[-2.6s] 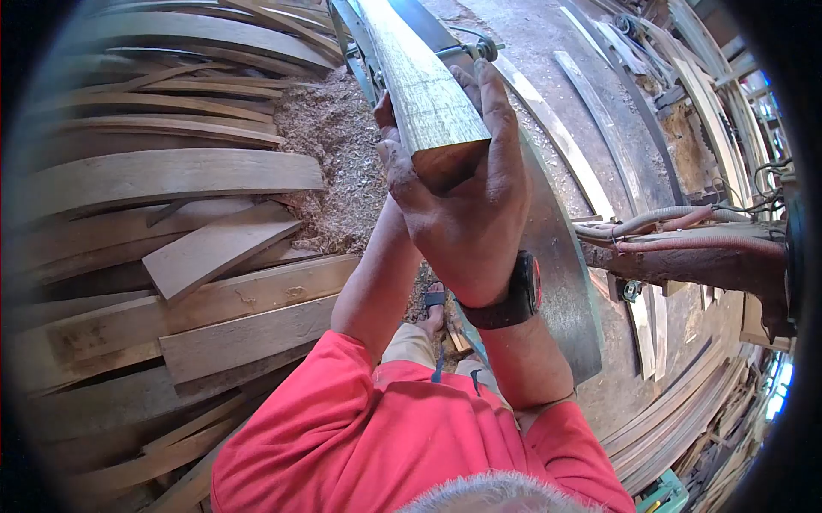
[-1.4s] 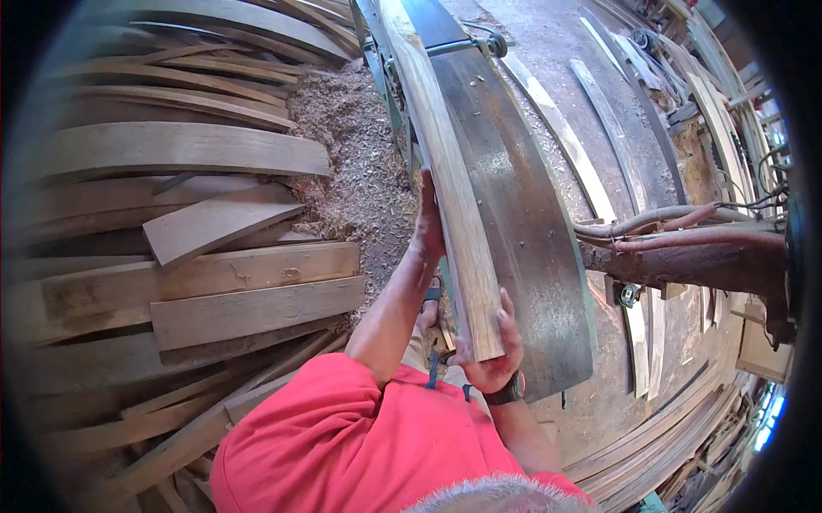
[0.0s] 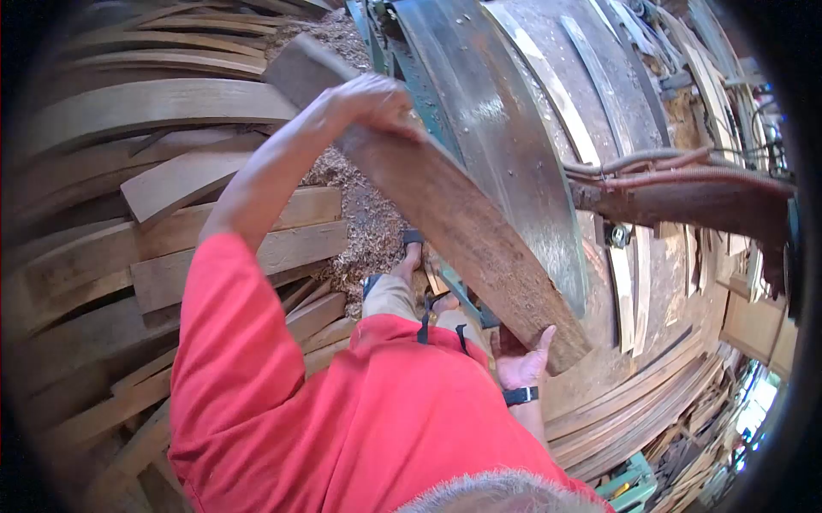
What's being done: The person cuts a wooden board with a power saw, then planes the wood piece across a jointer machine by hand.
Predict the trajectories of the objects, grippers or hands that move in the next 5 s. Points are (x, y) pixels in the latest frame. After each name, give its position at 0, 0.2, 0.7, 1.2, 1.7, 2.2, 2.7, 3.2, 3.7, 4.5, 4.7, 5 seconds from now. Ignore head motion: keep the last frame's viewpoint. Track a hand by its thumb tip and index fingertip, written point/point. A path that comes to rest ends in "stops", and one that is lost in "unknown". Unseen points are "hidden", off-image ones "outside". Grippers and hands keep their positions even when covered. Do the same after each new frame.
long wooden board: (437, 199) (485, 188) (528, 216) (514, 195) (541, 234) (540, 204) (508, 179) (473, 100) (462, 64) (447, 33) (445, 31) (451, 32)
left hand: (418, 141)/(391, 118) (485, 125)/(466, 100) (511, 98)/(502, 75) (501, 200)/(464, 167) (504, 244)/(512, 217) (517, 254)/(506, 219) (522, 206)/(500, 189) (468, 123)/(446, 142) (471, 95)/(433, 78) (414, 75)/(406, 83) stops
right hand: (559, 327)/(529, 314) (545, 345)/(509, 342) (531, 374)/(570, 350) (549, 368)/(583, 332) (586, 350)/(568, 337) (586, 345)/(564, 330) (515, 342)/(548, 304) (488, 240)/(521, 202) (486, 187)/(509, 143) (457, 105)/(473, 70) (453, 97)/(470, 62) (452, 88)/(471, 56)

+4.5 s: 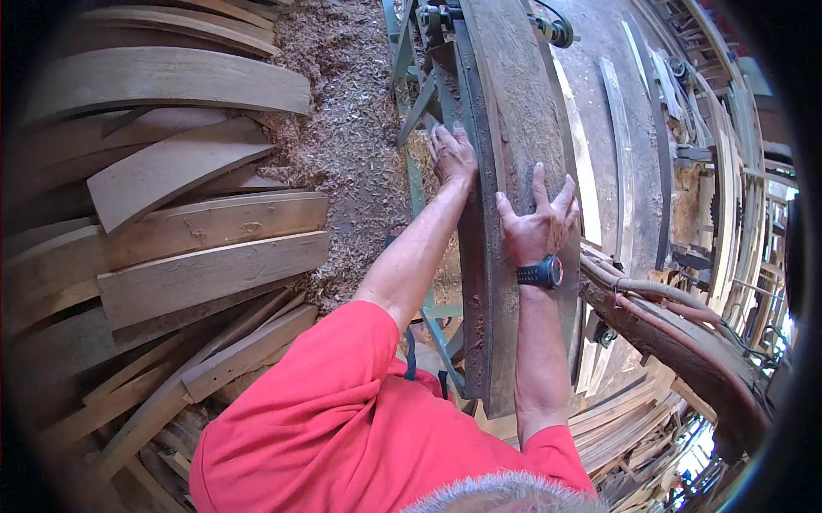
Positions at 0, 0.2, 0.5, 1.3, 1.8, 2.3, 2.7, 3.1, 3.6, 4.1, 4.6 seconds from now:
long wooden board: (524, 103) (522, 99) (530, 103) (498, 41) (497, 29) (503, 20) (509, 13) (510, 19) (509, 15) (503, 12) outside
left hand: (456, 124)/(441, 126) (460, 130)/(442, 129) (459, 127)/(444, 129) (461, 130)/(445, 130) (462, 131)/(443, 127) (462, 132)/(442, 125) outside outside outside outside outside
right hand: (506, 199)/(540, 164) (505, 187)/(540, 152) (506, 174)/(542, 141) (502, 136)/(537, 106) (502, 117)/(536, 87) (502, 101)/(534, 73) (505, 98)/(536, 70) (504, 100)/(533, 68) (516, 86)/(537, 69) (515, 71)/(535, 60) (509, 38)/(529, 30)

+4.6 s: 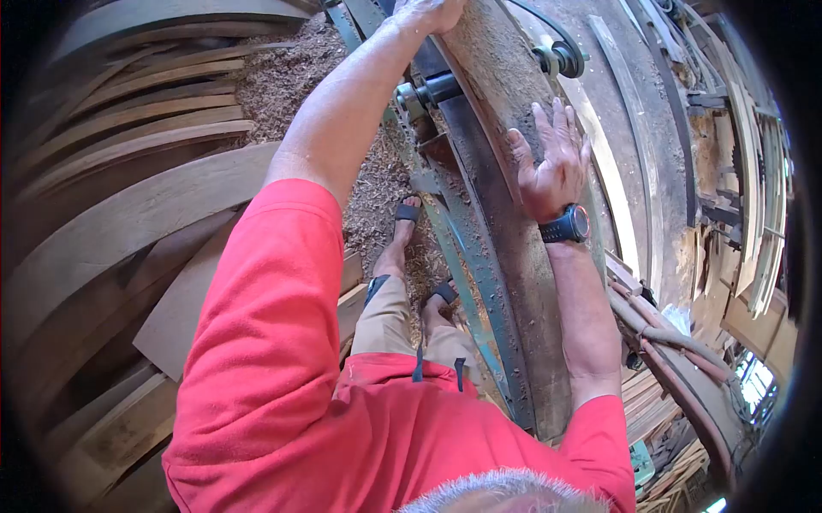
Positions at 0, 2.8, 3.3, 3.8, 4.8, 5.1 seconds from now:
long wooden board: (475, 32) hidden hidden outside (500, 121) (524, 188)

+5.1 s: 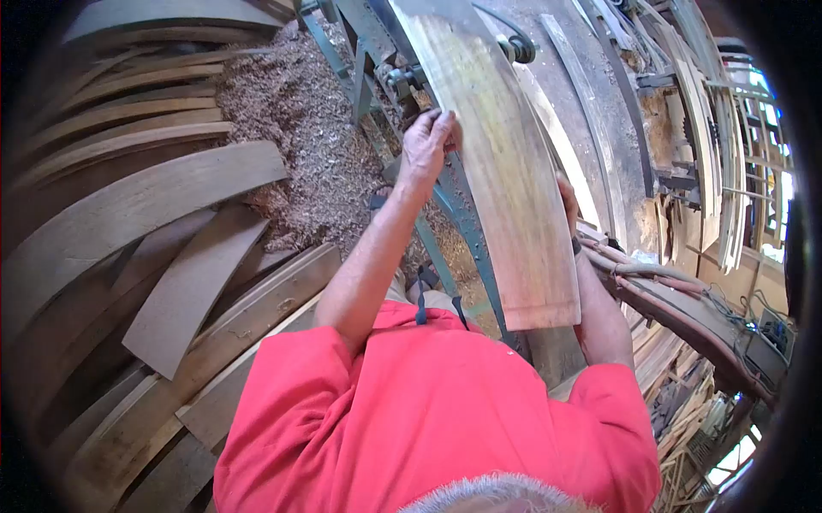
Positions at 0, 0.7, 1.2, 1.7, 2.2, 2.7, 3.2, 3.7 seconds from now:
long wooden board: (498, 135) (526, 160) (523, 185) (528, 199) (511, 172) (506, 137) (497, 113) (488, 99)
left hand: (448, 112)/(455, 114) (519, 191)/(506, 174) (543, 227)/(532, 214) (507, 192)/(501, 182) (548, 180)/(522, 142) (527, 131)/(504, 96) unknown
right hand: (560, 180)/(532, 175) (589, 300)/(569, 256) (545, 321)/(566, 274) (538, 308)/(560, 272) (529, 305)/(551, 272) (523, 275)/(543, 235) (510, 232)/(529, 188) (498, 196)/(515, 150)

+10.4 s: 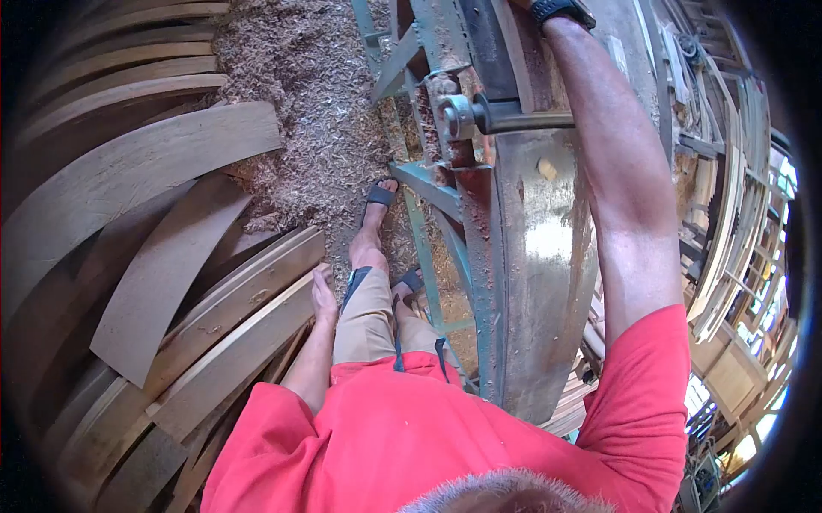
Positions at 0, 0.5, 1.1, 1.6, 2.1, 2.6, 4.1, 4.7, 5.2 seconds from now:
long wooden board: (529, 19) outside (553, 68) (568, 108) (558, 232) (594, 248) (580, 279) (575, 329) (569, 347)
left hand: (313, 268)/(329, 269) (293, 249)/(317, 246) (474, 291)/(497, 252) (504, 305)/(517, 254) (505, 319)/(513, 296) (544, 298)/(565, 277) (552, 220)/(546, 203) (553, 359)/(541, 314) (550, 385)/(540, 384)
right hand: outside outside (630, 163)/(590, 139) (601, 264)/(567, 207) (582, 324)/(563, 269) (625, 326)/(592, 304) (571, 393)/(563, 336) (537, 450)/(548, 402) (522, 434)/(553, 417)

